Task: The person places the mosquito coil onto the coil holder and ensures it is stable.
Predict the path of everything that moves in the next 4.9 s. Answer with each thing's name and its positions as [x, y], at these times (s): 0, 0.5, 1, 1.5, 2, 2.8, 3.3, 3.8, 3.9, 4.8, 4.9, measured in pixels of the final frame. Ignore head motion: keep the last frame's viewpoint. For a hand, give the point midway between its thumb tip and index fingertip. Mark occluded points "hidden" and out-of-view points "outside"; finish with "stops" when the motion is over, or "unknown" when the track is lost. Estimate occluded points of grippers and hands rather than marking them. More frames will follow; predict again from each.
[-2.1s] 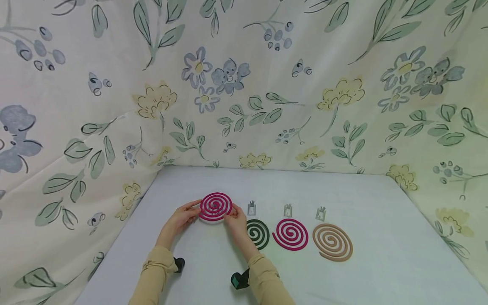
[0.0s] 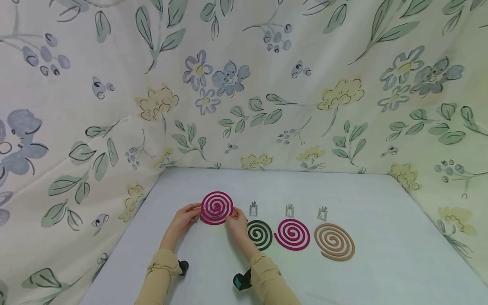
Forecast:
left hand: [199, 208] [200, 208] [190, 213] [194, 205] [226, 215] [246, 233] [244, 238] [241, 237] [241, 237] [242, 235] [242, 231]
right hand: [229, 214] [227, 224] [225, 233] [247, 241] [273, 250] [271, 250] [268, 243] [268, 245] [267, 246] [266, 234] [266, 231]

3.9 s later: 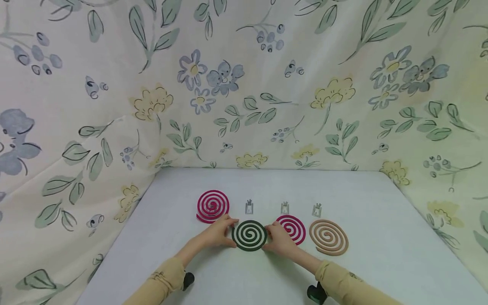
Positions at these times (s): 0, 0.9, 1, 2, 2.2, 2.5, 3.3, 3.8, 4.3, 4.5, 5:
dark green mosquito coil: [249, 235] [249, 228] [249, 225] [251, 202] [251, 200] stops
left hand: [237, 235] [238, 232] [238, 229] [235, 207] [237, 204] stops
right hand: [263, 243] [262, 231] [262, 228] [266, 205] [266, 203] [264, 201] [263, 204] stops

